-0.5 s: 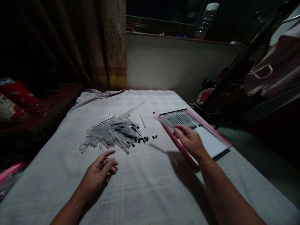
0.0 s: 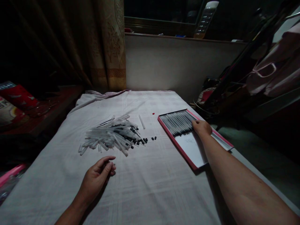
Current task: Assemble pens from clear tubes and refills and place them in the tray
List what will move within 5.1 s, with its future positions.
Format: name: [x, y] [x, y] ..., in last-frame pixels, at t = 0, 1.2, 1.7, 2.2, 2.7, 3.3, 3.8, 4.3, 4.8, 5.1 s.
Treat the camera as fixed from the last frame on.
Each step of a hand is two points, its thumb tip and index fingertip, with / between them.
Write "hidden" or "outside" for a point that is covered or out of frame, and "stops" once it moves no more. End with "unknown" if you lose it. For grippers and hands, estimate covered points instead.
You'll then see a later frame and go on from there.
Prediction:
clear pen tube: [142, 122] [141, 123] [124, 158] [114, 164] [116, 161] [117, 158] [118, 161] [118, 160] [118, 160] [121, 163]
black ink refill: hidden hidden hidden [138, 136] [144, 155] [142, 154] [142, 156] [144, 154] [146, 153] [138, 159]
left hand: [114, 162]/[114, 159] [114, 162]/[115, 158] [114, 166]/[114, 153] [117, 168]/[119, 159] [114, 165]/[117, 157] [112, 164]/[116, 157] [113, 165]/[117, 158] [113, 165]/[116, 160] [113, 165]/[116, 159] [116, 168]/[120, 160]
right hand: [193, 122]/[193, 123] [142, 128]/[145, 127] [137, 158]/[135, 156] [145, 147]/[144, 145] [160, 146]/[159, 144] [158, 151]/[158, 147] [156, 153]/[155, 149] [160, 151]/[160, 146] [161, 150]/[160, 145] [152, 155]/[152, 151]

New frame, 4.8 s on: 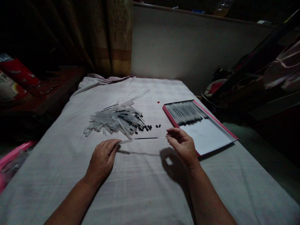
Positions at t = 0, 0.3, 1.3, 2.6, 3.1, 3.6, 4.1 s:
clear pen tube: [122, 142] [126, 145] [125, 141] [130, 145] stops
black ink refill: [150, 137] [143, 142] hidden hidden hidden hidden hidden
small black end plug: hidden hidden [139, 135] [139, 144] stops
left hand: [117, 146]/[120, 142] [121, 149]/[124, 143] [120, 146]/[124, 139] [124, 152]/[129, 144] stops
right hand: [166, 136]/[165, 131] [157, 139]/[156, 136] [139, 137]/[138, 137] [141, 146]/[137, 145] stops

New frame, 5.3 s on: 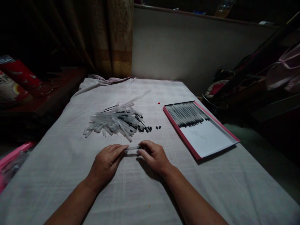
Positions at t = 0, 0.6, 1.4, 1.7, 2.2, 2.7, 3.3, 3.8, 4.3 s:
clear pen tube: [131, 148] [135, 143] [133, 148] [132, 150] [130, 153] [130, 154] [200, 108] [198, 110] hidden
clear pen cap: hidden hidden [117, 149] [121, 151] [122, 154] [123, 155] hidden hidden hidden
left hand: [124, 153]/[129, 147] [112, 132]/[113, 128] [116, 152]/[117, 148] [119, 154]/[121, 151] [121, 156]/[122, 155] [122, 157]/[123, 155] [122, 150]/[121, 144] stops
right hand: [139, 150]/[136, 146] [145, 145]/[141, 144] [148, 149]/[141, 148] [146, 151]/[140, 151] [140, 155]/[136, 159] [139, 155]/[137, 160] [206, 111]/[206, 112] [200, 114]/[199, 114] [185, 107]/[182, 105]

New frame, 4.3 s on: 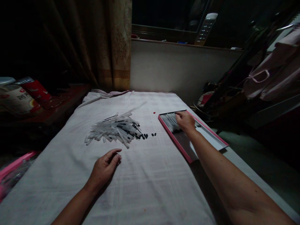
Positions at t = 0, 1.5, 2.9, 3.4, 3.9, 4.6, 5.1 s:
clear pen tube: hidden [128, 155] [122, 145] [122, 145] [124, 145] stops
black ink refill: hidden hidden [143, 133] [141, 134] [131, 140] hidden hidden
small black end plug: [155, 134] [155, 134] [155, 134] [155, 134] [155, 134] [156, 134] [138, 136]
left hand: [120, 155]/[121, 151] [123, 160]/[125, 158] [119, 148]/[122, 145] [120, 147]/[122, 146] [121, 150]/[123, 146] stops
right hand: [177, 115]/[174, 114] [137, 151]/[134, 150] [158, 122]/[159, 125] [155, 123]/[156, 126] [133, 141]/[130, 142] [157, 136]/[155, 133] [139, 139]/[136, 138]

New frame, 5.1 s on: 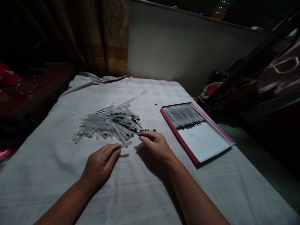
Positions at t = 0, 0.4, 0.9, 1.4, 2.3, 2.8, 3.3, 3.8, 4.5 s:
small black end plug: [139, 134] [132, 141] [133, 146] [133, 145] [134, 145] [133, 145] hidden hidden hidden
left hand: [119, 152]/[122, 147] [120, 153]/[123, 147] [121, 155]/[124, 150] [120, 153]/[123, 149] [120, 153]/[123, 149] [120, 154]/[123, 149] [120, 154]/[123, 149] [121, 154]/[124, 149] [97, 141]/[99, 139]
right hand: [140, 138]/[136, 136] [134, 144]/[128, 142] [132, 144]/[135, 153] [133, 146]/[133, 148] [134, 147]/[134, 146] [134, 145]/[135, 149] [133, 144]/[136, 152] [129, 148]/[127, 145] [135, 143]/[133, 142]

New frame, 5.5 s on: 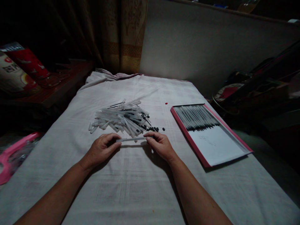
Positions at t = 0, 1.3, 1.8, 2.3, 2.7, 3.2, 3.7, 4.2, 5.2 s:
clear pen tube: [133, 139] [210, 111] [208, 114] hidden hidden hidden hidden hidden hidden
clear pen tube: hidden hidden hidden hidden hidden [149, 113] [137, 140] [122, 138] [123, 139]
black ink refill: hidden hidden hidden hidden hidden hidden hidden [148, 120] [159, 123]
left hand: [121, 142]/[121, 141] [120, 135]/[119, 132] [120, 135]/[120, 133] [120, 134]/[120, 133] [119, 134]/[120, 136] [119, 134]/[121, 135] [128, 149]/[130, 137] [122, 143]/[124, 139] [120, 144]/[123, 138]
right hand: [145, 139]/[142, 138] [217, 115]/[216, 114] [212, 118]/[211, 118] [196, 109]/[193, 107] [150, 116]/[150, 115] [153, 114]/[152, 115] [147, 141]/[147, 143] [153, 122]/[152, 122] [175, 114]/[175, 115]

